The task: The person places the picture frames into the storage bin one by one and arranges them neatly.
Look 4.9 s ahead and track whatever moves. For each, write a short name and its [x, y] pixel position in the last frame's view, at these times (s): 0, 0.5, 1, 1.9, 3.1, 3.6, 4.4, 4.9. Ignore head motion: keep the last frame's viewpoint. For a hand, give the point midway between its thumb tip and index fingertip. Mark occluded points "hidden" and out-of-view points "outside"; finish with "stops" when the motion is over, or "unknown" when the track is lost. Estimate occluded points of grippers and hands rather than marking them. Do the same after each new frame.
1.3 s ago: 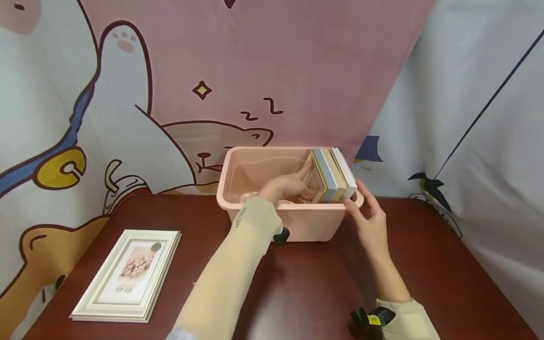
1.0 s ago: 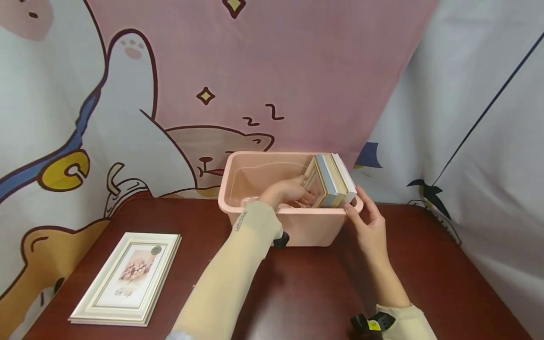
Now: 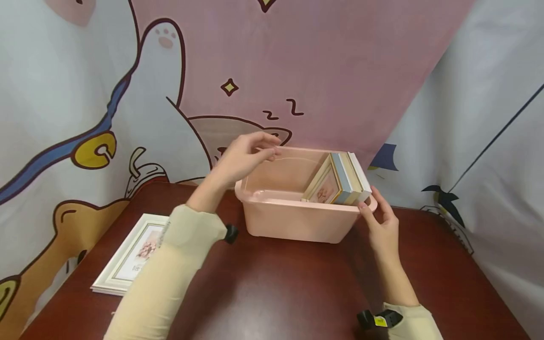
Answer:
large white picture frame with gold trim: [141, 252] [141, 252] [141, 252] [153, 253] [171, 254] [173, 228] [179, 171] [226, 139]
left hand: [284, 147] [173, 166] [121, 214] [131, 250] [146, 257] [147, 233] [159, 175] [209, 136]

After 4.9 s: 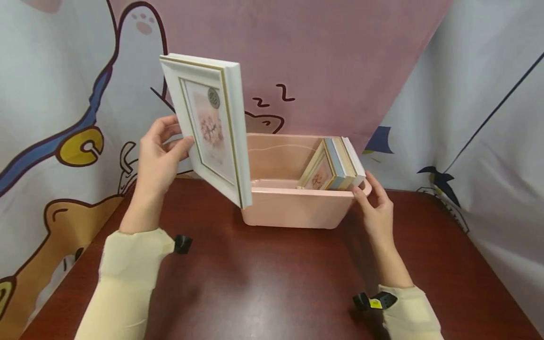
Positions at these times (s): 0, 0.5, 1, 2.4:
large white picture frame with gold trim: [209, 129] [263, 119] [296, 145] [313, 169]
left hand: [195, 127] [245, 118] [275, 135] [300, 166]

